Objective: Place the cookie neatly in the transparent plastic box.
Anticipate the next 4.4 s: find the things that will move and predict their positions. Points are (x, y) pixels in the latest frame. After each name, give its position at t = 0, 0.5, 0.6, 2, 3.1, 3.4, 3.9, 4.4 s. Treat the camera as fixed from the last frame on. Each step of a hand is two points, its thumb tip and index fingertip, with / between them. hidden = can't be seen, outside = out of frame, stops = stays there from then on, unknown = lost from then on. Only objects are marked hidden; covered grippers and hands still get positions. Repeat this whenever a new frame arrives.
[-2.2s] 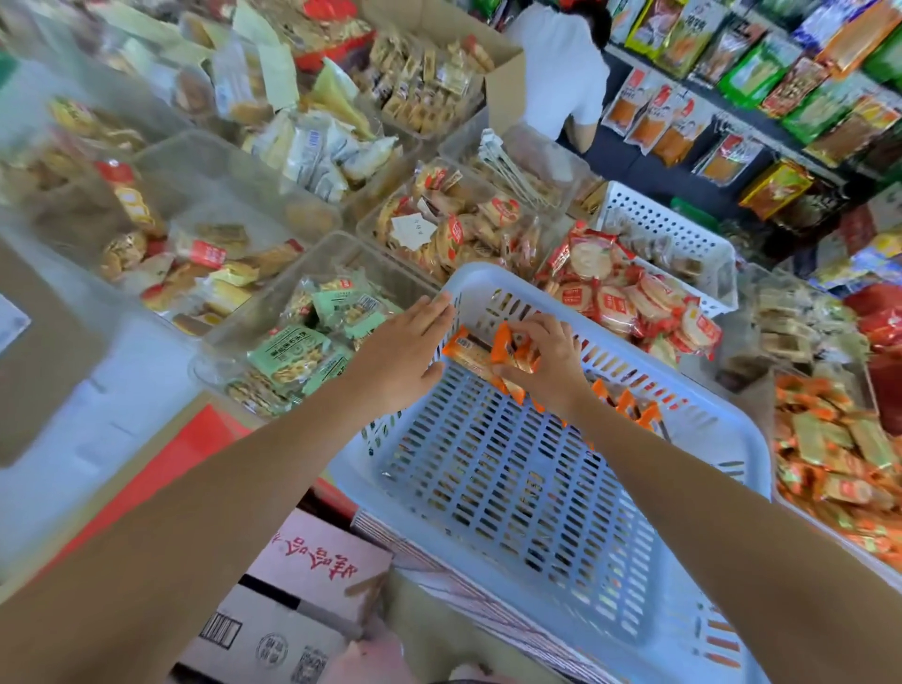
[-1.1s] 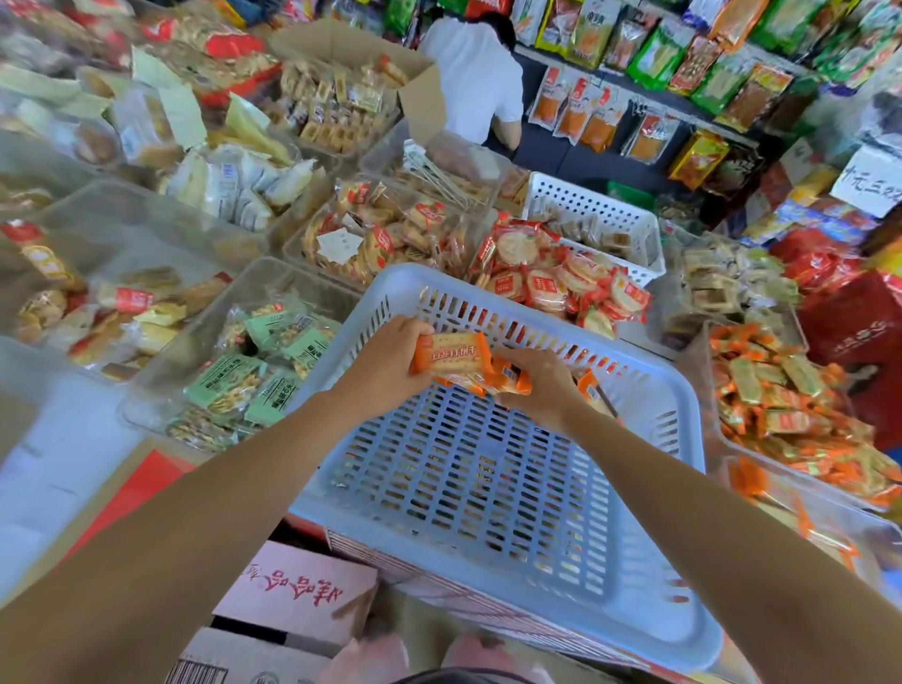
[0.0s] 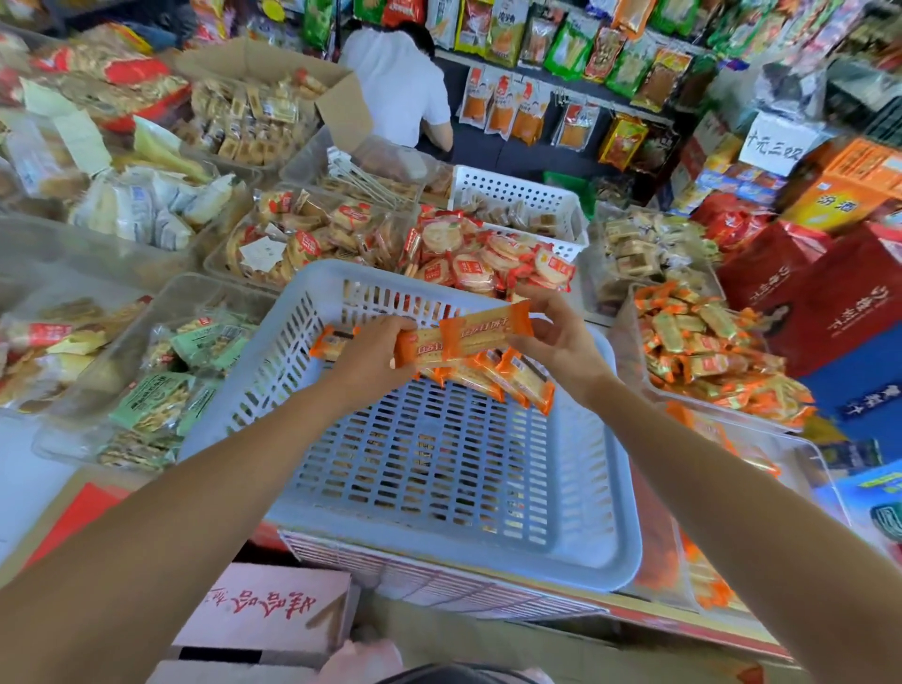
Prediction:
orange cracker packet: (420, 348) (617, 387) (661, 403) hidden hidden hidden hidden hidden
orange cracker packet: (485, 330) (592, 366) (626, 380) (715, 451) stops
left hand: (417, 362)/(416, 322) (611, 400)/(589, 322) (649, 415)/(636, 343) (740, 469)/(711, 431) (766, 460)/(743, 423) (733, 422)/(721, 402) (420, 395)/(411, 367) (306, 363)/(291, 314)
right hand: (512, 341)/(517, 299) (646, 406)/(646, 360) (690, 423)/(689, 377) (776, 474)/(772, 440) (791, 451)/(790, 416) (787, 404)/(772, 383) (524, 371)/(506, 359) (395, 356)/(394, 323)

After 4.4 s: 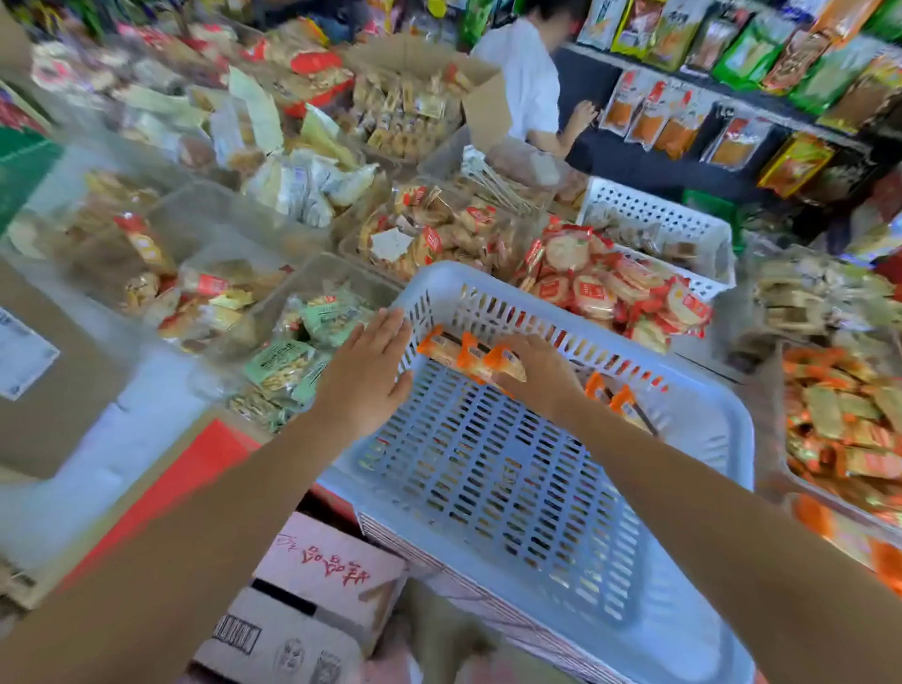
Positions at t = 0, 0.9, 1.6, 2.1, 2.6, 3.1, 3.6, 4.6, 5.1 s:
orange cracker packet: (507, 362) (467, 327) (399, 348) (416, 355) (505, 378) (733, 486) outside hidden hidden
orange cracker packet: (476, 361) (476, 361) (478, 349) (487, 293) (521, 373) (773, 492) outside outside outside
left hand: (411, 362)/(406, 312) (455, 366)/(433, 305) (388, 373)/(369, 332) (402, 379)/(386, 338) (500, 405)/(496, 356) (761, 523)/(742, 447) outside outside/(892, 576) outside/(901, 572)
right hand: (495, 371)/(499, 337) (491, 334)/(485, 292) (461, 367)/(461, 328) (510, 298)/(505, 258) (548, 406)/(546, 354) (778, 543)/(796, 473) outside outside outside

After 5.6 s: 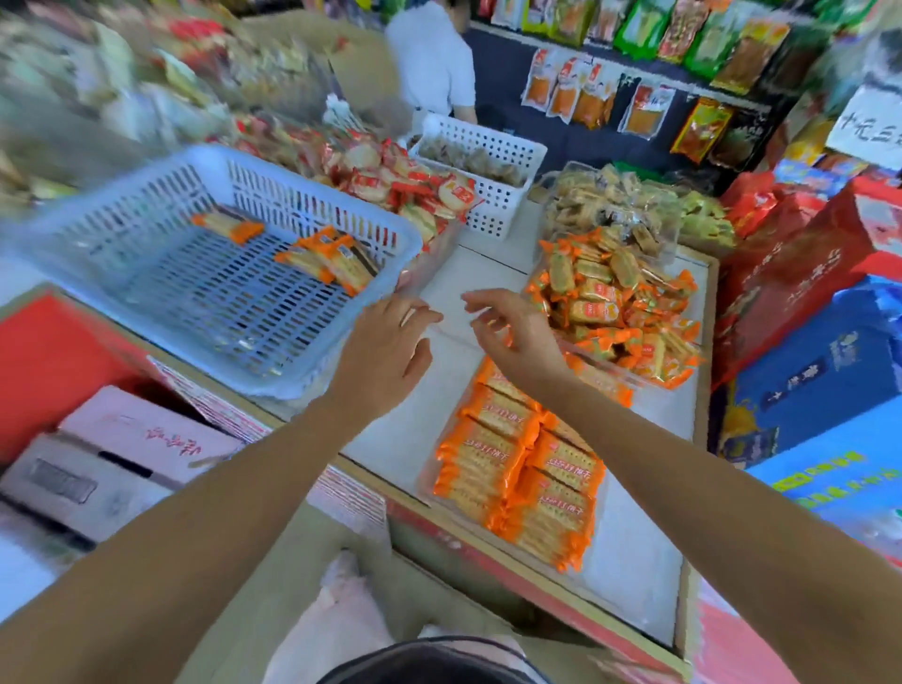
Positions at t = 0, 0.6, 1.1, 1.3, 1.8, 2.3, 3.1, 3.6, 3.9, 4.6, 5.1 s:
orange cracker packet: (228, 224) (228, 224) (214, 217) (224, 225) (186, 194) (228, 200) (234, 228) (247, 197) (238, 211) (252, 217) (322, 216)
orange cracker packet: (352, 262) (352, 262) (352, 262) (352, 262) (352, 262) (352, 262) (352, 262) (352, 262) (331, 247) (302, 190) (363, 217)
left hand: (423, 339)/(432, 322) (159, 233)/(155, 204) (121, 206)/(117, 167) (120, 207)/(116, 168) (160, 205)/(169, 171) (209, 212)/(217, 166) (222, 197)/(237, 176) (220, 206)/(227, 177) (216, 216)/(225, 190) (233, 223)/(239, 196) (322, 228)/(325, 194)
right hand: (480, 321)/(467, 297) (228, 220)/(225, 206) (216, 222)/(220, 207) (228, 240)/(230, 222) (197, 195)/(194, 181) (245, 195)/(240, 183) (242, 192)/(239, 172) (270, 192)/(278, 190) (301, 242)/(311, 224) (323, 187)/(318, 175) (398, 218)/(400, 190)

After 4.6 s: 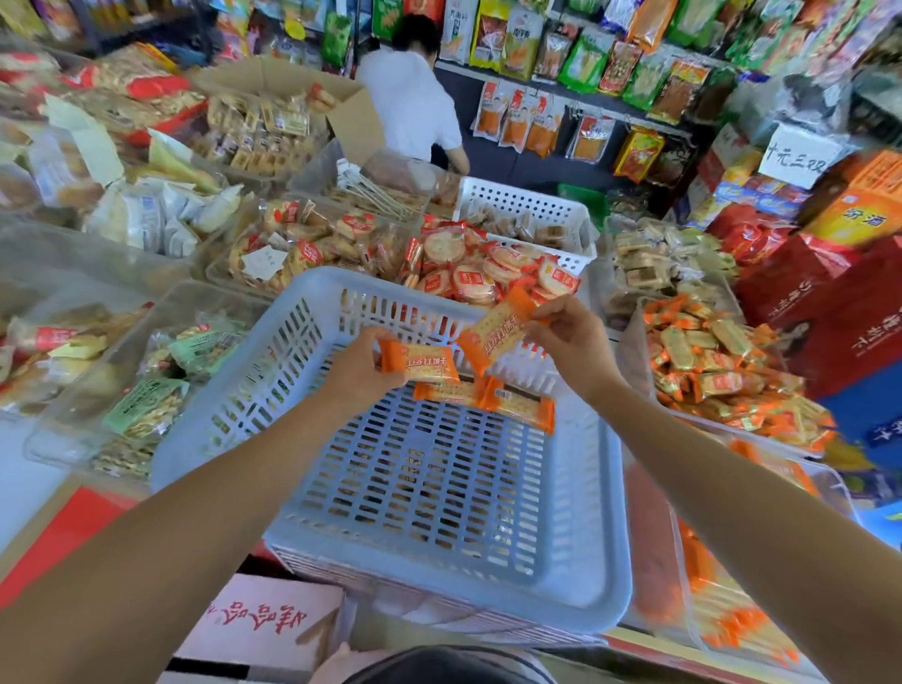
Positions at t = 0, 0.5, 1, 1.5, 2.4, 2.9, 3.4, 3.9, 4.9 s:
orange cracker packet: (419, 361) (570, 375) (799, 491) (882, 554) hidden hidden hidden hidden hidden
orange cracker packet: (498, 331) (609, 367) (785, 469) (861, 533) (772, 550) (802, 555) stops
orange cracker packet: (450, 391) (450, 391) (450, 391) (450, 391) (450, 391) (450, 391) (450, 391) (453, 388) (415, 362)
left hand: (406, 375)/(396, 338) (582, 392)/(559, 346) (785, 516)/(755, 459) (833, 557)/(824, 500) (792, 580)/(786, 534) (813, 588)/(796, 534) (678, 455)/(665, 435) (363, 384)/(354, 339) (380, 380)/(372, 326)
right hand: (529, 328)/(537, 321) (658, 369)/(650, 337) (830, 489)/(813, 443) (876, 570)/(900, 539) (797, 576)/(806, 541) (822, 580)/(830, 536) (747, 444)/(738, 432) (469, 395)/(462, 375) (416, 351)/(416, 315)

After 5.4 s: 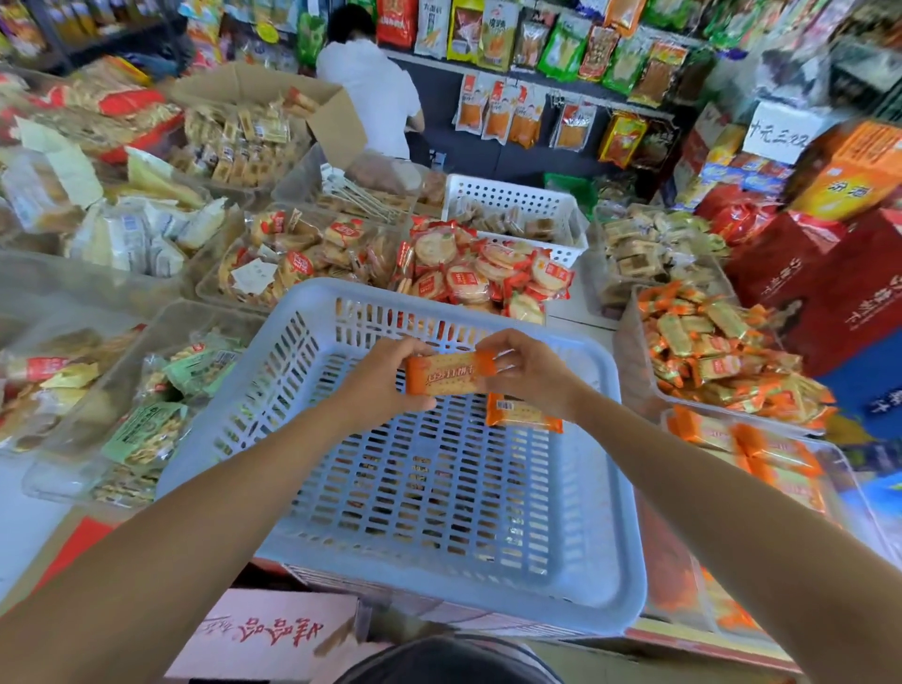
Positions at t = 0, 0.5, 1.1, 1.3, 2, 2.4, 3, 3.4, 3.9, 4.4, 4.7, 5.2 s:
orange cracker packet: (450, 374) (415, 392) (417, 396) (425, 393) (455, 380) (596, 388) (817, 558) hidden hidden hidden hidden hidden
orange cracker packet: (524, 412) (503, 409) (468, 357) (454, 369) (461, 372) (622, 386) (864, 566) (820, 585) (811, 576) (824, 578) stops
left hand: (438, 402)/(435, 355) (401, 410)/(400, 369) (404, 413)/(401, 374) (415, 410)/(410, 374) (446, 397)/(437, 349) (585, 393)/(583, 330) (790, 564)/(806, 519) (787, 590)/(801, 541) (772, 590)/(789, 541) (778, 599)/(777, 513) (764, 587)/(766, 509) (810, 559)/(770, 489)
right hand: (478, 382)/(477, 351) (495, 429)/(480, 386) (483, 352)/(482, 325) (477, 374)/(477, 341) (480, 406)/(482, 356) (637, 423)/(640, 368) (889, 608)/(878, 547) (860, 624)/(845, 562) (835, 612)/(849, 565) (807, 613)/(829, 518) (789, 589)/(797, 509) (859, 561)/(853, 498)

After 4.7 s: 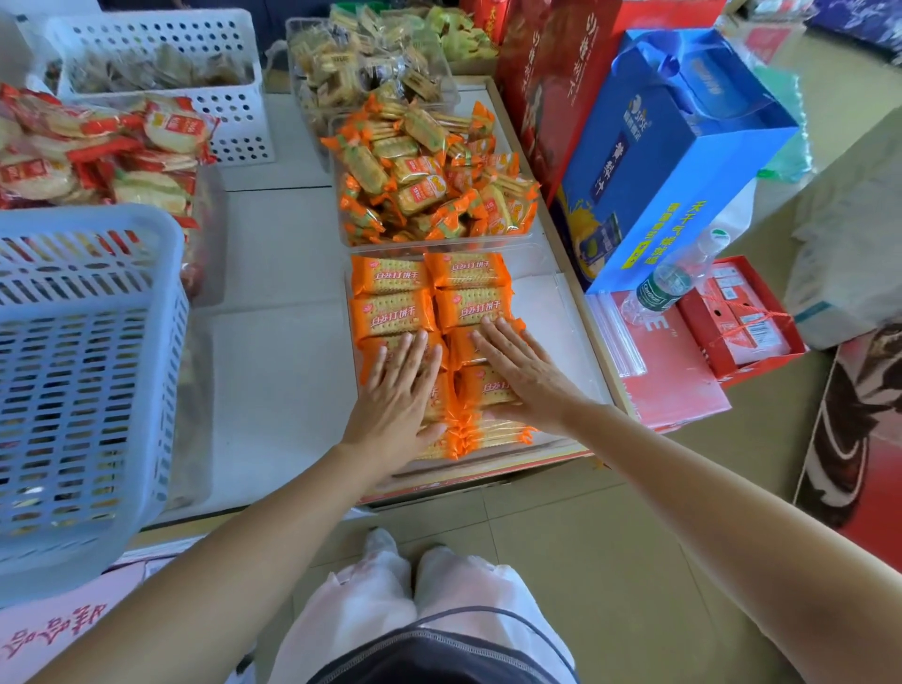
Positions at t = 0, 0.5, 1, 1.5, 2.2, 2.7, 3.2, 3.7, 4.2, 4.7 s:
left hand: (447, 419)/(433, 342) (456, 382)/(428, 320) (441, 336)/(410, 289) (417, 307)/(399, 272) (428, 303)/(411, 265) (419, 309)/(403, 271) (412, 318)/(396, 276) (416, 340)/(392, 296) (420, 309)/(400, 270) (422, 309)/(398, 270)
right hand: (475, 411)/(478, 328) (508, 365)/(510, 300) (493, 333)/(479, 290) (462, 297)/(453, 262) (478, 270)/(494, 247) (468, 286)/(474, 250) (458, 306)/(469, 254) (449, 328)/(460, 276) (432, 309)/(437, 261) (442, 310)/(442, 266)

